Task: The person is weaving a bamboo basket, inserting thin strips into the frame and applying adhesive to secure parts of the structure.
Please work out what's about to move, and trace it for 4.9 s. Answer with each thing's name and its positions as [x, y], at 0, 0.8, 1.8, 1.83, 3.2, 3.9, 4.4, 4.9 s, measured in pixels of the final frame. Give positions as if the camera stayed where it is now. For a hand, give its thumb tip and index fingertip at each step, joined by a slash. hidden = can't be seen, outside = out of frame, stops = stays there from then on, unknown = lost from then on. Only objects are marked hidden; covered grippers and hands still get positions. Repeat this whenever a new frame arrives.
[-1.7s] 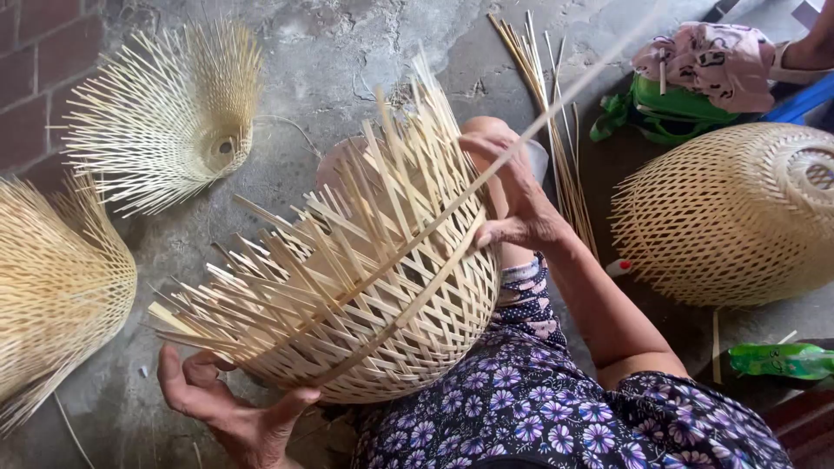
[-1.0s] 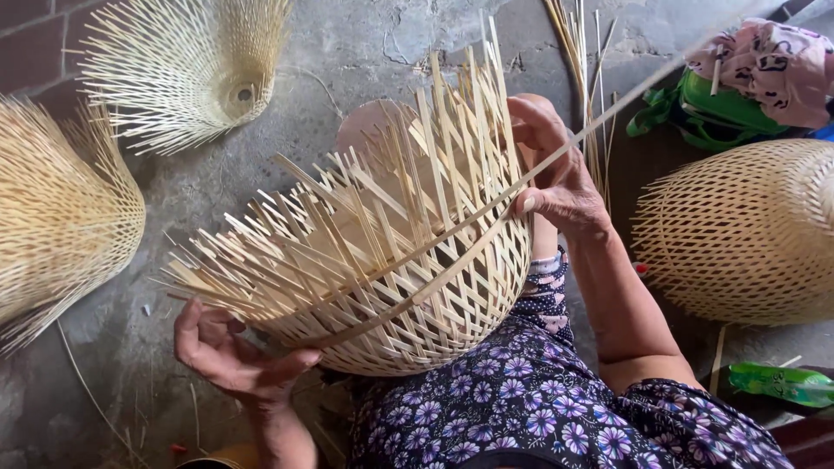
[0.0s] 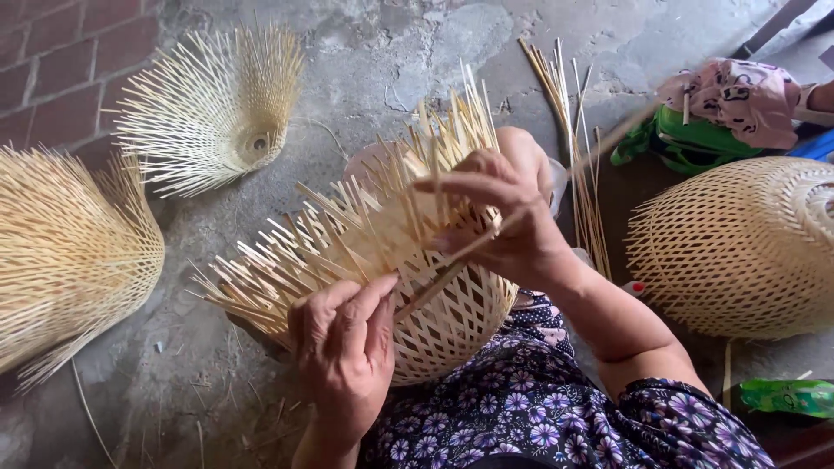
long thin bamboo strip: [554, 185] [543, 259] [597, 146] [598, 145] [508, 154] [512, 144] [525, 141] [514, 148]
left hand: [391, 294]/[384, 278] [394, 290]/[381, 280] [388, 293]/[356, 272] [388, 292]/[358, 271] [374, 278]/[358, 267] [374, 284]/[360, 275] [378, 285]/[361, 277] [383, 284]/[366, 276]
right hand: [427, 248]/[422, 188] [393, 266]/[392, 216] [465, 197]/[458, 167] [461, 198]/[456, 168] [415, 236]/[440, 227] [410, 244]/[415, 234] [382, 262]/[373, 226] [398, 246]/[400, 233]

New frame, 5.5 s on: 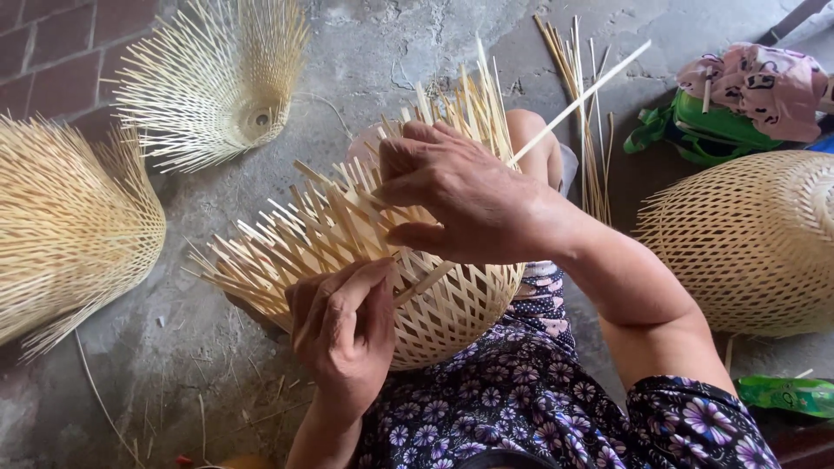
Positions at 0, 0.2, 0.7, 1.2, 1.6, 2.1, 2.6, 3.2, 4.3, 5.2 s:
long thin bamboo strip: [534, 143] [533, 138] [544, 142] [557, 135] [568, 116] [631, 143] [615, 144] [547, 243] [596, 164] [626, 143]
left hand: [389, 273]/[375, 267] [388, 269]/[374, 266] [378, 286]/[326, 272] [382, 293]/[353, 274] [243, 328]/[223, 305] [269, 304]/[249, 292] [381, 287]/[365, 271] [377, 280]/[368, 282] [366, 285]/[346, 288] [363, 286]/[349, 285]
right hand: [387, 241]/[377, 208] [388, 227]/[399, 216] [373, 251]/[376, 219] [376, 263]/[370, 174] [537, 134]/[527, 112] [539, 156]/[542, 110] [444, 217]/[436, 195] [391, 261]/[392, 200] [458, 204]/[453, 175] [429, 233]/[451, 207]

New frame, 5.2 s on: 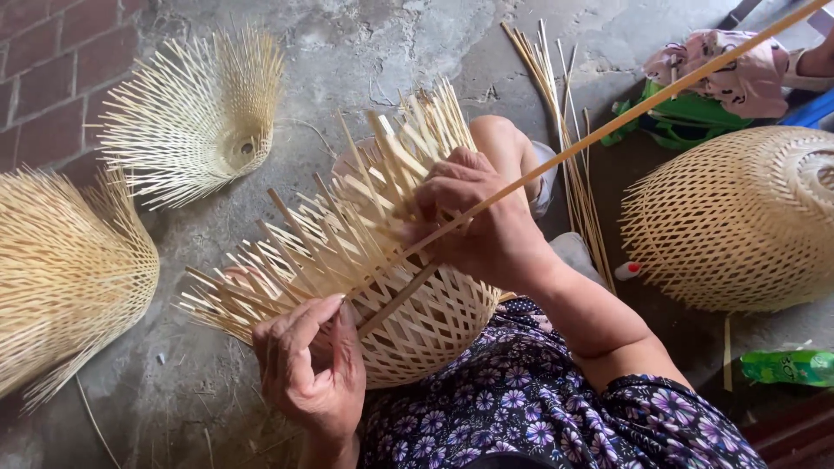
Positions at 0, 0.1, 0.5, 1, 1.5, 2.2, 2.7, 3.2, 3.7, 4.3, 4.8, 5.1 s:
long thin bamboo strip: [580, 146] [577, 161] [574, 166] [495, 145] [496, 142] [410, 229] [389, 263] [480, 147] [502, 152] [486, 153] [500, 155] [476, 162]
left hand: [346, 303]/[330, 303] [346, 302]/[330, 302] [352, 299]/[337, 299] [341, 293]/[327, 297] [334, 302]/[318, 318] [357, 307]/[340, 309] [361, 304]/[342, 305] [358, 306]/[341, 306] [356, 299]/[346, 302] [352, 303]/[336, 312] [356, 298]/[344, 298] [362, 301]/[345, 307]
right hand: [405, 246]/[422, 220] [393, 244]/[401, 210] [511, 257]/[479, 247] [456, 166]/[476, 97] [391, 239]/[377, 217] [416, 228]/[395, 191] [413, 226]/[408, 212] [386, 234]/[399, 214] [384, 263]/[380, 235] [372, 253]/[372, 224] [360, 270]/[356, 229] [372, 282]/[364, 250]

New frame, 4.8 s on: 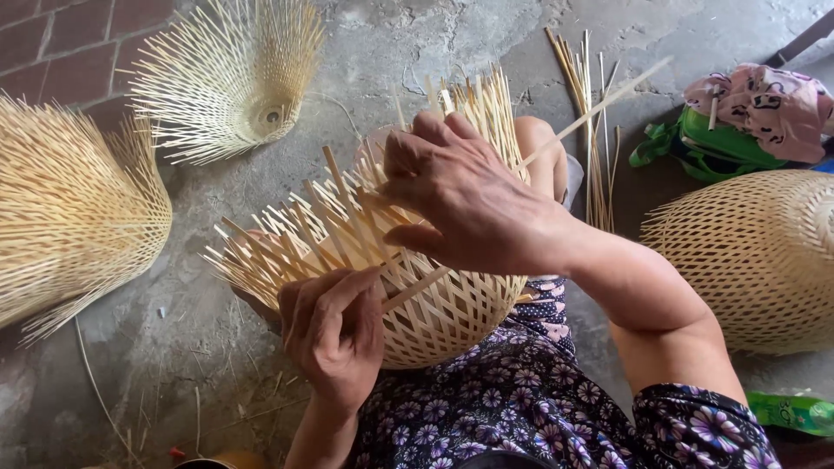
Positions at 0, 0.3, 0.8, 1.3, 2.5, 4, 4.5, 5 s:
long thin bamboo strip: [541, 150] [519, 152] [526, 149] [536, 158] [513, 162] [552, 168] [503, 256] [471, 286]
left hand: [374, 275]/[365, 273] [381, 278]/[366, 281] [377, 275]/[349, 282] [372, 282]/[320, 272] [358, 295]/[304, 284] [248, 296]/[233, 292] [411, 271]/[396, 264] [405, 266]/[390, 265]
right hand: [385, 247]/[386, 205] [401, 257]/[396, 226] [378, 250]/[375, 227] [360, 243]/[357, 209] [439, 253]/[429, 188] [539, 190]/[545, 154] [431, 240]/[423, 193] [387, 253]/[401, 209]

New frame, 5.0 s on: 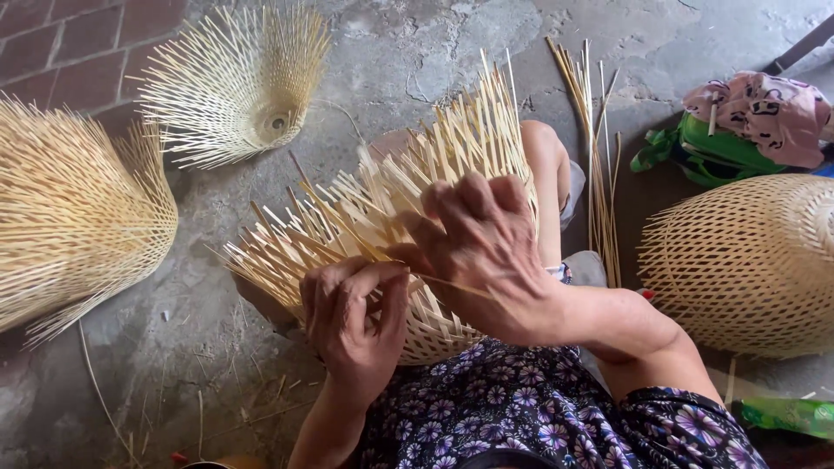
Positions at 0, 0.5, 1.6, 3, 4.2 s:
partly woven bowl-shaped bamboo basket: [404, 242] [400, 242] [417, 236] [416, 230] [405, 240]
long thin bamboo strip: [469, 289] [548, 245] [539, 177] [542, 170] [541, 152]
right hand: [388, 256]/[402, 214] [476, 260]/[487, 245] [468, 204]/[464, 156] [525, 224]/[517, 208] [428, 220]/[406, 162]

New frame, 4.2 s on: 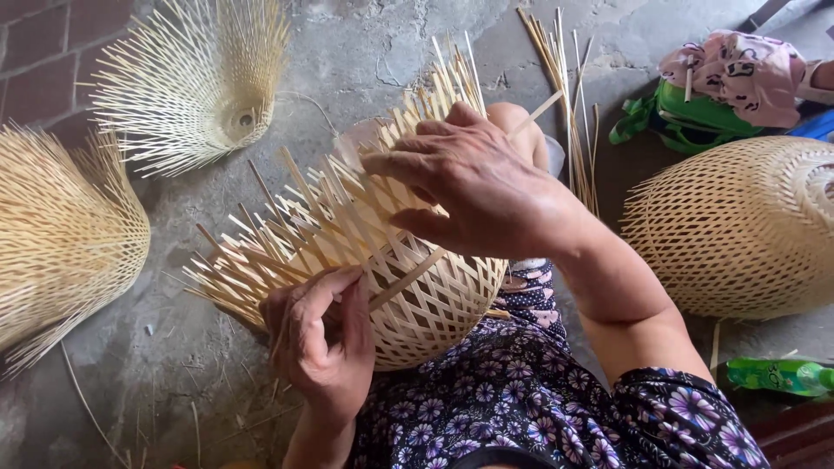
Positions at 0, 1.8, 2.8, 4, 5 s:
partly woven bowl-shaped bamboo basket: [371, 245] [423, 241] [381, 247] [390, 233] [382, 245]
long thin bamboo strip: [508, 137] hidden [496, 164] [474, 199] [475, 223]
right hand: [393, 222]/[363, 161] [342, 269]/[315, 232] [349, 266]/[332, 232] [520, 157]/[521, 106] [393, 230]/[398, 193]

